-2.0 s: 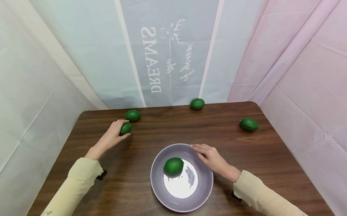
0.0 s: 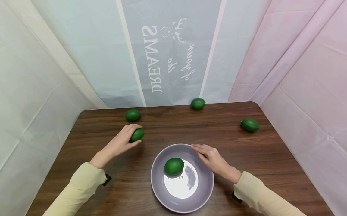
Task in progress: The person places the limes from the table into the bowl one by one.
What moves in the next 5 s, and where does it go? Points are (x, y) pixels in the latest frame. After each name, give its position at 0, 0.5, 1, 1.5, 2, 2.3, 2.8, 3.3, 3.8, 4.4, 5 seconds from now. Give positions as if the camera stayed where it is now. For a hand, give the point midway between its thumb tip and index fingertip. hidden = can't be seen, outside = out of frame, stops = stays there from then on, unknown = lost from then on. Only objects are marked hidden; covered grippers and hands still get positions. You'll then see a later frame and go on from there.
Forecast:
green lime: (137, 135) (140, 136) (143, 139) (147, 142) (150, 144) (153, 147) (156, 151) (159, 156) (161, 162) (164, 169) (165, 173)
left hand: (143, 135) (146, 136) (149, 139) (153, 142) (157, 145) (159, 148) (163, 152) (166, 158) (169, 165) (172, 171) (172, 177)

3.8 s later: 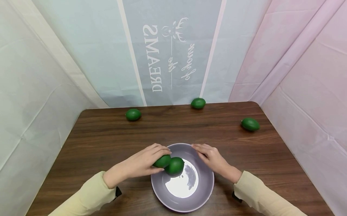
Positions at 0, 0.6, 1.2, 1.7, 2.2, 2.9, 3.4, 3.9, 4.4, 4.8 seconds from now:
green lime: (162, 161) (164, 167) (165, 172) (166, 174) (165, 177) (171, 187) stops
left hand: (170, 164) (172, 170) (173, 176) (173, 179) (172, 182) (171, 173) (167, 164) (162, 157) (157, 149) (154, 144)

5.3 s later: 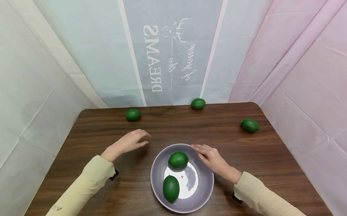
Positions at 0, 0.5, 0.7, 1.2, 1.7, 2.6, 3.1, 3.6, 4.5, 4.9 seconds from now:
left hand: (151, 141) (148, 136) (148, 134) (146, 127) (144, 123) (139, 116) (136, 113) (135, 113) (137, 113) (138, 116)

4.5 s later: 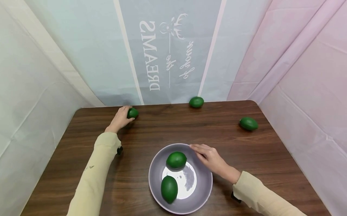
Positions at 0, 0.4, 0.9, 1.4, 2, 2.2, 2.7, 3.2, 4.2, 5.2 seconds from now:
green lime: (132, 113) (132, 116) (134, 120) (134, 121) (139, 123) (140, 123) (144, 125) (148, 126) (155, 133) (162, 141)
left hand: (134, 113) (136, 116) (137, 119) (138, 122) (143, 123) (145, 124) (149, 126) (153, 128) (161, 135) (168, 143)

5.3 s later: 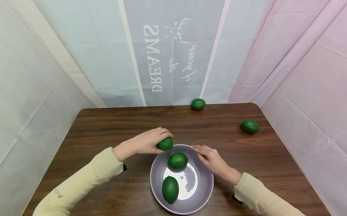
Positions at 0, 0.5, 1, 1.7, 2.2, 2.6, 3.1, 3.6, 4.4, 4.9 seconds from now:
green lime: (165, 143) (169, 151) (171, 158) (171, 165) (171, 168) (171, 170) stops
left hand: (171, 146) (175, 154) (178, 161) (177, 169) (177, 172) (177, 171) (175, 155) (171, 151) (168, 149) (168, 149)

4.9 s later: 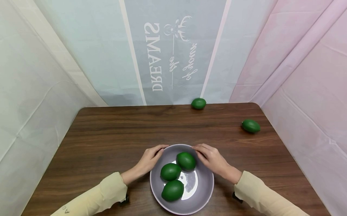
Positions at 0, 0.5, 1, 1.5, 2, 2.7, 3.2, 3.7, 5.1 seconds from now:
right hand: (197, 152) (203, 149) (209, 148) (219, 145) (228, 142) (237, 138) (242, 135) (247, 129) (255, 123)

